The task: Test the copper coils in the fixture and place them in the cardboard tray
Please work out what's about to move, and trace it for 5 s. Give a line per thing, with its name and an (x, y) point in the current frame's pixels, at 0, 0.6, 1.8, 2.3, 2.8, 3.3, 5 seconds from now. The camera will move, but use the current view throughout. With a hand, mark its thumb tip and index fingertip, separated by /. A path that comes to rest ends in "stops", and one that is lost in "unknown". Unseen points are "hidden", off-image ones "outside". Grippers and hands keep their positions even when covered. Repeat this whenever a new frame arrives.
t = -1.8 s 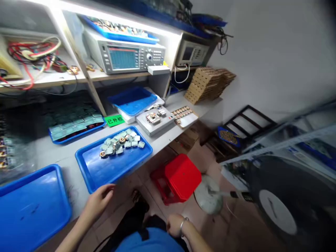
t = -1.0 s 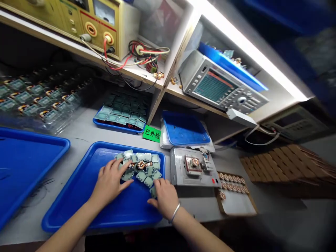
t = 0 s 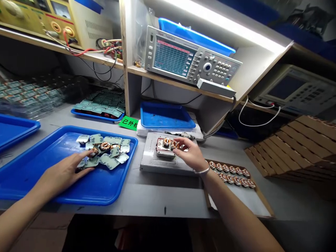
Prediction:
copper coil on green base: (166, 142) (166, 142) (167, 142) (167, 144) (229, 174) (222, 185) hidden
copper coil on green base: (174, 145) (149, 169) hidden hidden (156, 185) (157, 185) (168, 144)
left hand: (92, 165)/(94, 150) (123, 164)/(128, 160) unknown
right hand: (175, 150)/(173, 141) (150, 179)/(146, 165) (169, 145)/(163, 139) (168, 144)/(164, 139) (231, 179)/(229, 163) (225, 189)/(219, 180) (170, 145)/(163, 139)

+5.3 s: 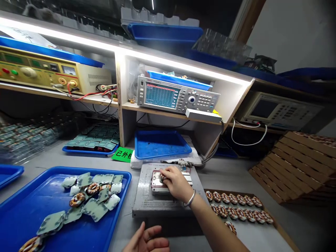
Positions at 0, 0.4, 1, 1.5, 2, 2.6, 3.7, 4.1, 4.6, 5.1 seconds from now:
copper coil on green base: (163, 176) (217, 198) (229, 248) stops
copper coil on green base: hidden hidden hidden hidden hidden (95, 216) (167, 175) (162, 177) (162, 177) (241, 228)
copper coil on green base: hidden hidden hidden hidden hidden hidden hidden (131, 225) (145, 226) (149, 226)
handful of copper coils: hidden hidden hidden hidden hidden (66, 217) (51, 237) outside (140, 251) outside
left hand: (148, 222)/(160, 230) (152, 226)/(162, 226) (154, 225)/(163, 225) (138, 239)/(144, 231) (64, 229)/(58, 207) (77, 220)/(71, 209) (69, 209)/(74, 207) (126, 226)/(136, 227) (140, 226)/(150, 232) (148, 232)/(155, 230)
right hand: (165, 179)/(158, 172) (217, 206)/(212, 187) outside/(223, 240) (225, 239)/(214, 225) (103, 203)/(108, 194) (93, 227)/(91, 222) (168, 178)/(164, 172) (163, 178)/(159, 176) (164, 178)/(160, 176) (247, 238)/(239, 216)

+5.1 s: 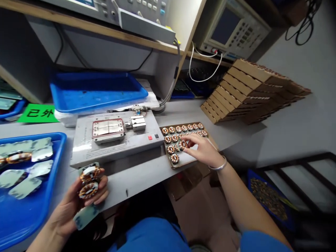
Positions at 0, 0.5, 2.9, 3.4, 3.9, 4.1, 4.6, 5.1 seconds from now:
copper coil on green base: (183, 145) (185, 156) (183, 157) (183, 157) (183, 157) (183, 157) hidden hidden
copper coil on green base: (91, 173) (93, 172) hidden hidden (115, 161) (108, 143) (102, 124) (103, 124)
right hand: (185, 149)/(181, 137) (186, 159)/(181, 154) unknown

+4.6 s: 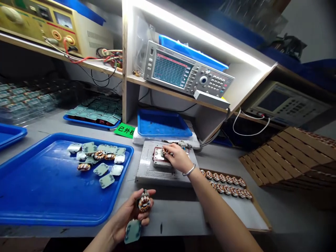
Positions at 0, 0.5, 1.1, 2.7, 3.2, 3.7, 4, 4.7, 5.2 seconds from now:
handful of copper coils: (141, 211) (144, 204) (145, 205) (146, 203) (147, 206) (143, 211) (143, 212) (146, 204) (147, 205)

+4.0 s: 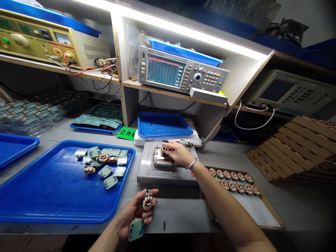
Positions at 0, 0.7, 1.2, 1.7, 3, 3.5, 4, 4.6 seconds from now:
copper coil on green base: (166, 149) (163, 152) (164, 151) (163, 151) (164, 152) (164, 150) (164, 152) (237, 172)
handful of copper coils: (145, 209) (148, 202) (148, 202) (148, 201) (147, 205) (148, 202) (148, 201) (149, 204)
left hand: (147, 189)/(157, 190) (146, 188)/(158, 191) (147, 188)/(158, 191) (147, 187)/(158, 191) (148, 188)/(158, 190) (147, 188)/(158, 191) (146, 188)/(157, 190) (153, 192)/(160, 190)
right hand: (165, 152)/(161, 145) (164, 155)/(159, 148) (164, 154)/(159, 148) (163, 154)/(159, 149) (164, 154)/(159, 149) (164, 154)/(159, 149) (164, 154)/(159, 148) (232, 176)/(236, 160)

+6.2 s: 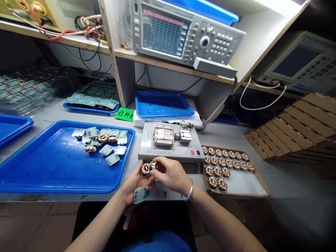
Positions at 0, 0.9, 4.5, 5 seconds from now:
copper coil on green base: (155, 166) (163, 131) hidden (177, 139)
handful of copper coils: (143, 179) (144, 175) outside hidden
empty cardboard tray: hidden outside (1, 115) hidden
left hand: (146, 161)/(156, 168) (144, 159)/(157, 164) outside unknown
right hand: (152, 171)/(152, 162) (165, 134)/(159, 128) unknown

